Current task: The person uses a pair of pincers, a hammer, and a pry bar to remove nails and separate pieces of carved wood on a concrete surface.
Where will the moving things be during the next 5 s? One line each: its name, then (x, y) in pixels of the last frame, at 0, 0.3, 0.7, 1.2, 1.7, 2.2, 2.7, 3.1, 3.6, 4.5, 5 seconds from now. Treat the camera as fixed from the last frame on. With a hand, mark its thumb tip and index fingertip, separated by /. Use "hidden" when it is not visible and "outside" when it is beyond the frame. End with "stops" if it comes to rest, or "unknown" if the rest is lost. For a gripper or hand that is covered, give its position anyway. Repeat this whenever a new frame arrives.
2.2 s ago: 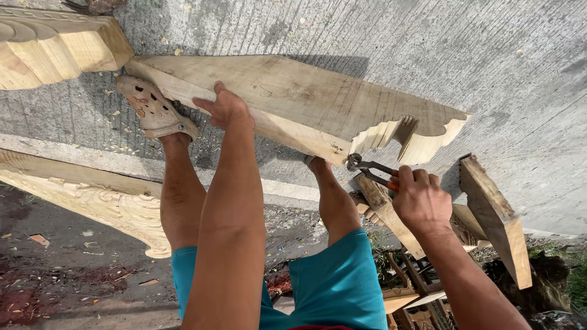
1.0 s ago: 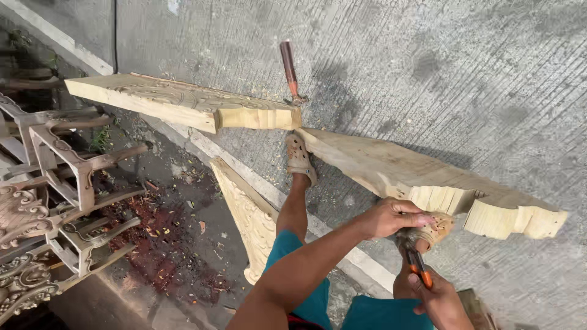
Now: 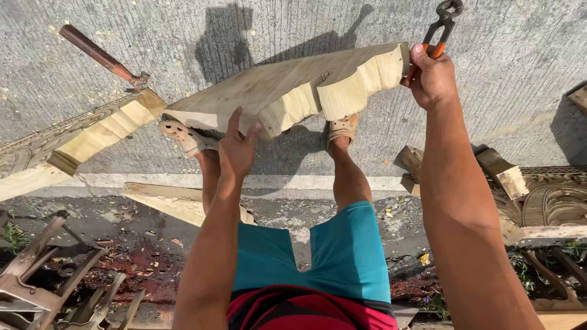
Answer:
carved wooden bracket with scalloped end: (293, 92) (287, 92) (270, 132) (118, 282) outside outside outside outside outside outside outside
orange-handled pincers: (436, 37) (427, 27) (438, 80) (292, 247) outside outside outside outside outside outside outside
left hand: (257, 126)/(239, 112) (272, 123)/(238, 102) (272, 153)/(245, 136) (164, 249)/(135, 231) outside outside outside outside outside outside outside
right hand: (417, 51)/(415, 52) (405, 47)/(406, 41) (415, 98)/(418, 93) (280, 268)/(285, 256) outside outside outside outside outside outside outside

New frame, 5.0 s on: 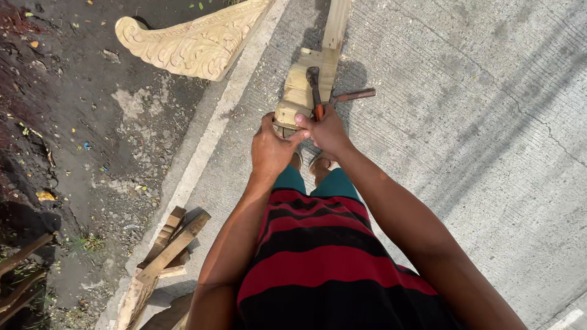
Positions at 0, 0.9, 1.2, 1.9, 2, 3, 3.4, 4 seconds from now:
carved wooden bracket with scalloped end: (300, 92) (292, 93) (290, 92) (282, 117) (280, 117) outside outside outside
orange-handled pincers: (316, 93) (386, 72) (347, 43) (304, 80) (301, 82) outside outside outside
left hand: (309, 134)/(277, 114) (296, 130)/(258, 109) (291, 129)/(251, 109) (298, 157)/(271, 135) (298, 159)/(274, 136) outside outside outside
right hand: (296, 116)/(308, 115) (378, 92)/(385, 95) (341, 68)/(348, 71) (299, 84)/(316, 97) (299, 86)/(312, 100) outside outside outside

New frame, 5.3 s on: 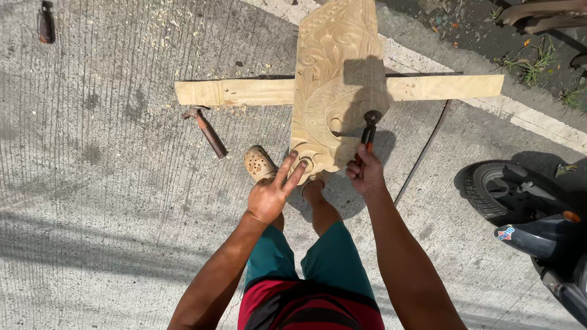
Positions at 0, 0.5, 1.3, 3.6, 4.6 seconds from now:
carved wooden bracket with scalloped end: (338, 87) (348, 89) (315, 91) stops
orange-handled pincers: (368, 136) (371, 152) (412, 264) hidden hidden
left hand: (281, 180)/(304, 162) (305, 189)/(294, 162) (250, 249)/(246, 246) outside outside
right hand: (363, 145)/(357, 146) (357, 168)/(355, 165) (400, 282)/(407, 283) outside outside

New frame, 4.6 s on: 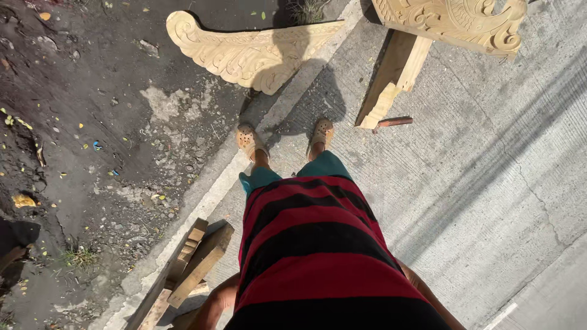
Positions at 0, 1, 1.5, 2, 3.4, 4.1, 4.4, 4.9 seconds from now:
carved wooden bracket with scalloped end: (449, 20) (449, 20) (449, 20) (449, 20) (460, 15) (469, 24) (469, 22) (460, 24)
orange-handled pincers: hidden (385, 207) (424, 158) (345, 127) outside outside (511, 4) (500, 10)
claw hammer: (393, 122) (393, 122) (393, 122) (393, 122) (384, 137) (384, 139) (431, 107) (476, 85)
left hand: (260, 287)/(261, 283) (526, 252)/(545, 267) (236, 159)/(241, 168) (235, 103)/(231, 113) outside (509, 10)/outside (506, 18)/(506, 5) (498, 19)/(499, 9)
right hand: (373, 255)/(368, 254) (378, 224)/(379, 226) (412, 173)/(412, 174) (346, 150)/(348, 146) (374, 137)/(375, 136) (377, 134)/(375, 137) (422, 101)/(419, 103) (467, 75)/(471, 85)

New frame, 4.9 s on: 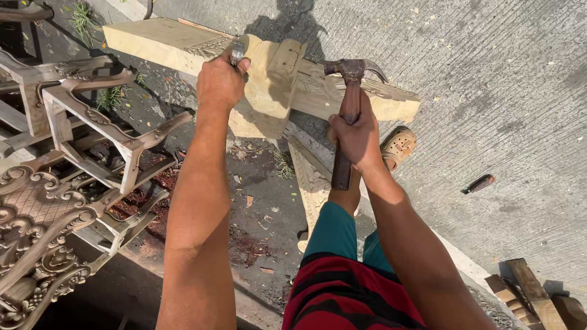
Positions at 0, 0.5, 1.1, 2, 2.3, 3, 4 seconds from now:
carved wooden bracket with scalloped end: (266, 84) (267, 84) (269, 84) (278, 86) (277, 87) (291, 83) (292, 81)
orange-handled pincers: (237, 57) (238, 64) (233, 68) (252, 83) (247, 80) (263, 64) (261, 61)
claw hammer: (349, 119) (328, 139) (313, 139) (310, 140) (326, 140) (327, 142) (329, 135)
left hand: (248, 59)/(235, 51) (245, 78)/(238, 47) (241, 80)/(238, 47) (247, 78)/(259, 50) (240, 79)/(259, 50) (259, 80)/(276, 46) (251, 80)/(272, 47)
right hand: (332, 118)/(351, 85) (316, 132)/(327, 114) (304, 139)/(316, 117) (309, 138)/(324, 120) (319, 138)/(330, 110) (322, 143)/(332, 126) (319, 143)/(329, 129)

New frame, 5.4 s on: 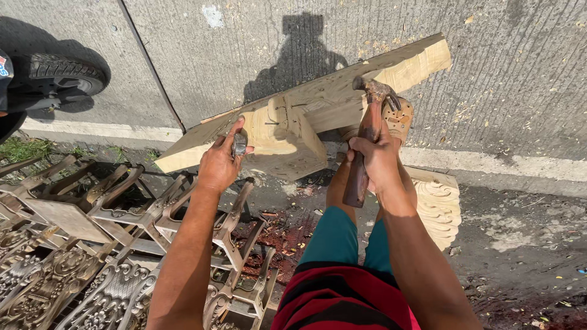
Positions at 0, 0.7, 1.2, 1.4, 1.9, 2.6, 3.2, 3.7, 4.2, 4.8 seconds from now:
claw hammer: (367, 138) (343, 160) (351, 151) (321, 151) (344, 126) (337, 118) (363, 143) (361, 153) (323, 156) (319, 163)
right hand: (349, 140)/(358, 113) (331, 158)/(341, 135) (335, 158)/(345, 136) (319, 156)/(329, 122) (338, 148)/(352, 123) (340, 145)/(343, 118) (348, 147)/(379, 112) (338, 151)/(346, 136) (321, 159)/(331, 131) (320, 158)/(330, 137)

